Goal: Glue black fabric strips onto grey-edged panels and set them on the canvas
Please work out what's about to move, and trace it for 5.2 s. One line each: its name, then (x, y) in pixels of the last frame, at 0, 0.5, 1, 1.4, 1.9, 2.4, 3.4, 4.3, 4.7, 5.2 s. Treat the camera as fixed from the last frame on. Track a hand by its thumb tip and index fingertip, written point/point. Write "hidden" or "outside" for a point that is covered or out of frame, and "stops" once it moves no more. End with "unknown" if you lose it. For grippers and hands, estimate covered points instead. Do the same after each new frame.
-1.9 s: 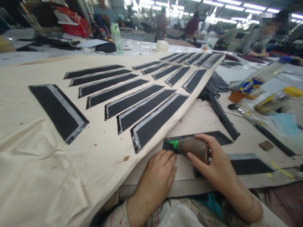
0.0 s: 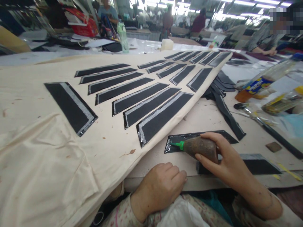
brown glue bottle with green nozzle: (200, 149) (198, 145) (202, 148) (219, 148) (216, 147) (213, 143) (228, 143) (254, 141) (256, 141) (221, 142)
left hand: (186, 181)/(183, 180) (185, 180)/(183, 179) (185, 179)/(183, 179) (183, 179)/(185, 178) (182, 175)/(185, 172) (179, 168)/(183, 156) stops
right hand: (199, 153)/(201, 137) (197, 149)/(201, 134) (201, 152)/(206, 138) (215, 150)/(223, 138) (211, 150)/(218, 137) (209, 147)/(216, 134) (221, 147)/(231, 135) (243, 143)/(257, 134) (245, 143)/(259, 133) (214, 146)/(223, 134)

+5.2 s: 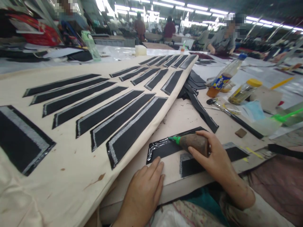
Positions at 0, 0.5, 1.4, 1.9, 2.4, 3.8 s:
brown glue bottle with green nozzle: (193, 144) (175, 149) hidden hidden (233, 114) (233, 118)
grey-edged black panel: (211, 160) (211, 160) (211, 160) (211, 160) (211, 160) (221, 156)
left hand: (161, 176)/(165, 164) (162, 177)/(165, 164) (173, 192)/(178, 181) (177, 188)/(183, 178) (180, 184)/(182, 171) (187, 180)/(187, 174)
right hand: (192, 147)/(197, 133) (173, 154)/(176, 138) unknown

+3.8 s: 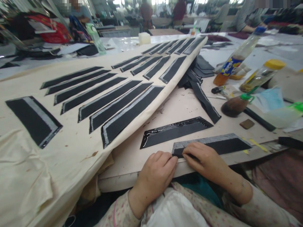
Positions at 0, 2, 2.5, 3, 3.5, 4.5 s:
grey-edged black panel: (213, 145) (269, 173) (185, 180) (191, 131) (184, 127) (182, 128)
left hand: (175, 165)/(177, 160) (183, 157)/(192, 154) (174, 178)/(183, 159) (145, 142)/(146, 130) (147, 139)/(147, 129) (148, 140)/(150, 133)
right hand: (185, 156)/(184, 158) (214, 182)/(208, 176) (194, 187)/(186, 167) unknown

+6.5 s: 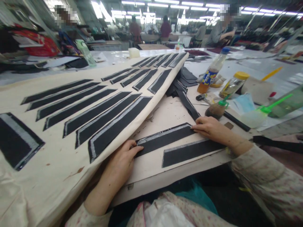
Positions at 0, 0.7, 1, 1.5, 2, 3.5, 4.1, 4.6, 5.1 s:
black fabric strip: (167, 137) (167, 137) (167, 137) (167, 137) (167, 137) (168, 137) (170, 137) (154, 157) (155, 160)
grey-edged black panel: (165, 137) (167, 139) (167, 139) (167, 139) (167, 139) (168, 138) (169, 138) (155, 158) (156, 162)
left hand: (131, 153)/(143, 148) (118, 156)/(124, 149) (119, 156)/(125, 149) (123, 165)/(132, 160) (124, 173)/(134, 163) (137, 169)/(142, 158) (143, 164)/(144, 153) (143, 188)/(149, 197) (145, 215)/(157, 214)
right hand: (195, 130)/(192, 129) (150, 156)/(150, 156) (146, 155)/(145, 157) (149, 157)/(142, 157) (153, 156)/(139, 158) (145, 153)/(146, 155) (155, 155)/(152, 155) (135, 199)/(136, 197) (192, 129)/(192, 129)

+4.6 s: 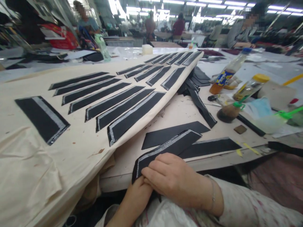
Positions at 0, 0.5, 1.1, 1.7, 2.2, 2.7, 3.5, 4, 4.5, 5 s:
black fabric strip: (165, 149) (166, 152) (171, 147) (170, 148) (171, 148) (171, 148) (174, 150) (172, 148) (169, 151) (166, 155)
grey-edged black panel: (166, 151) (167, 154) (171, 149) (171, 150) (171, 150) (171, 150) (175, 151) (173, 150) (170, 152) (167, 156)
left hand: (152, 176)/(157, 186) (157, 198)/(167, 199) (150, 168)/(156, 168) (150, 168)/(155, 168) (148, 169)/(154, 168) (149, 169)/(154, 169) (126, 177)/(141, 178) (139, 179)/(147, 180) (132, 178)/(144, 176) (138, 173)/(135, 156)
right hand: (149, 182)/(149, 182) (204, 127)/(203, 127) (193, 127)/(195, 128) (192, 127)/(196, 128) (192, 127)/(195, 128) (192, 128)/(195, 128) (194, 128)/(198, 129) (192, 128)/(198, 129) (199, 120)/(199, 120) (169, 154)/(164, 148)

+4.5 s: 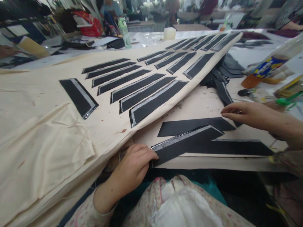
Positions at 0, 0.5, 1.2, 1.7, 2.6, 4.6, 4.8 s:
black fabric strip: (187, 142) (182, 145) (181, 148) (174, 150) (174, 131) (50, 103) (50, 103)
grey-edged black panel: (187, 143) (182, 146) (181, 149) (174, 150) (174, 131) (50, 103) (50, 103)
grey-edged black panel: (230, 148) (230, 148) (230, 148) (230, 148) (230, 148) hidden (199, 140)
left hand: (147, 159)/(158, 160) (153, 157)/(151, 141) (161, 154)/(159, 135) (162, 160)/(165, 136) (163, 149)/(168, 112) (53, 52)/(51, 44) (81, 53)/(81, 40)
right hand: (223, 115)/(222, 115) (185, 144)/(180, 138) (175, 144)/(171, 140) (183, 146)/(179, 150) (225, 133)/(216, 124) unknown

